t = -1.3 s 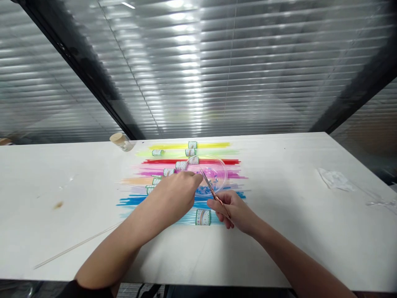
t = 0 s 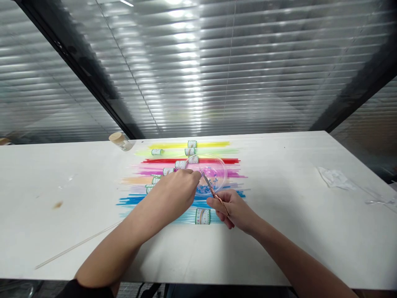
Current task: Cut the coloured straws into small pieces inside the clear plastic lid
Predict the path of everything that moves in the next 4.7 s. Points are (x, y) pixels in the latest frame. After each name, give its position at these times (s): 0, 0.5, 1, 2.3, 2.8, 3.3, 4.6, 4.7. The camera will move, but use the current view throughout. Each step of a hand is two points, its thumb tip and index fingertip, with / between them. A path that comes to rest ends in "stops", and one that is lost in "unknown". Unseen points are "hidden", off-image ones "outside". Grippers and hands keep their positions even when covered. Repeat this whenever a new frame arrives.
left hand: (192, 183)/(192, 190) (189, 182)/(192, 190) (190, 182)/(192, 188) (192, 184)/(194, 190) (186, 182)/(188, 191) (183, 182)/(185, 192) (186, 185)/(193, 192) (187, 185)/(193, 193)

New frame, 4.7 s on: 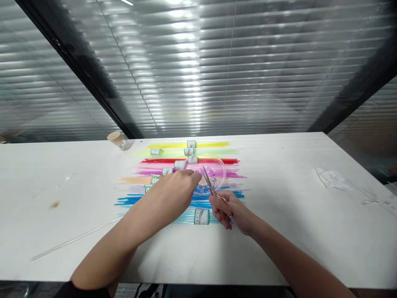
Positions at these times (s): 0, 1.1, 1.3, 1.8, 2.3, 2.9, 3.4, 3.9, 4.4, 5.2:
pale translucent straw: (109, 223) (100, 227) (109, 222) (115, 216) (112, 223) (107, 228) (99, 234) (100, 233) (100, 231) (108, 221)
left hand: (186, 185)/(192, 193) (180, 186)/(190, 190) (180, 186)/(191, 190) (185, 185)/(192, 191) (182, 189)/(195, 189) (183, 190)/(190, 193) (182, 193)/(188, 197) (185, 192)/(191, 197) (181, 186)/(191, 189) (188, 184)/(194, 186)

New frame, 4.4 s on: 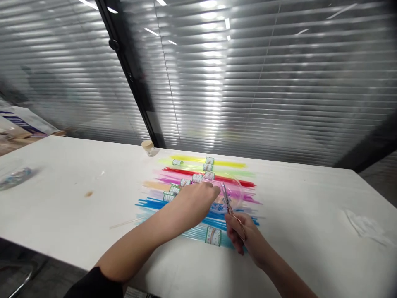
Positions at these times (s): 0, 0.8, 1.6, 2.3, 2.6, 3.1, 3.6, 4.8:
pale translucent straw: (133, 221) (141, 213) (144, 208) (144, 213) (144, 209) (144, 214) (144, 215) (147, 218)
left hand: (202, 197)/(210, 201) (209, 196)/(213, 200) (209, 196)/(213, 202) (211, 197)/(214, 201) (210, 195)/(211, 199) (203, 197)/(210, 202) (201, 198)/(209, 203) (207, 198)/(214, 202)

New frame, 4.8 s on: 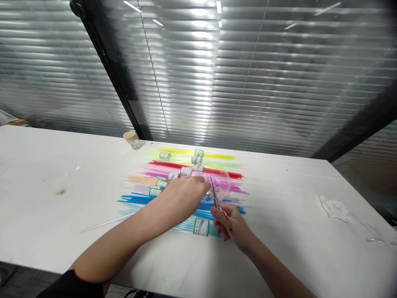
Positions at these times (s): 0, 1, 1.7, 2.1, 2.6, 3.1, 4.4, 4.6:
rose-gold scissors: (216, 202) (216, 202) (219, 202) (218, 200) (223, 198) (225, 197) (220, 200) (219, 199)
right hand: (208, 206)/(218, 226) (207, 205)/(218, 223) (211, 202)/(221, 224) (211, 205)/(221, 226) (226, 195)/(226, 223) (234, 194)/(231, 224) (219, 200)/(222, 225) (216, 203)/(220, 226)

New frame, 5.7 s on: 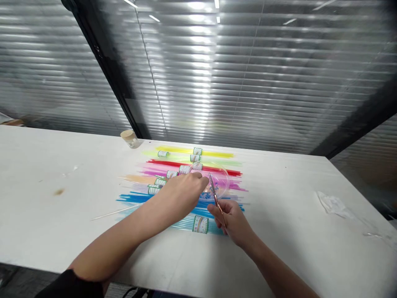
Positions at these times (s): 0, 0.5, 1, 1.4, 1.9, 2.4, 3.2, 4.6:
pale translucent straw: (131, 208) (129, 210) (132, 203) (132, 205) (132, 204) (139, 202) (138, 200) (134, 206)

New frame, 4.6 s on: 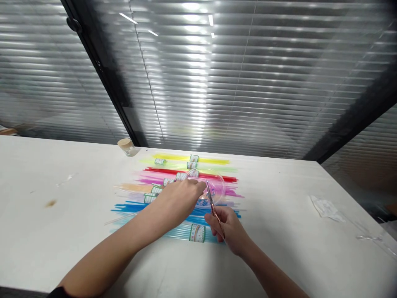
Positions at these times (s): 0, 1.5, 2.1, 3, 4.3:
rose-gold scissors: (212, 208) (213, 206) (210, 209) (211, 208) (210, 200)
pale translucent straw: (130, 216) (135, 212) (138, 206) (141, 203) hidden
left hand: (196, 193)/(197, 197) (197, 194)/(196, 198) (193, 191)/(191, 199) (190, 193)/(193, 200) (218, 212)/(214, 215)
right hand: (202, 214)/(214, 227) (203, 211)/(215, 227) (198, 220)/(213, 226) (200, 217)/(215, 227) (207, 223)/(215, 212)

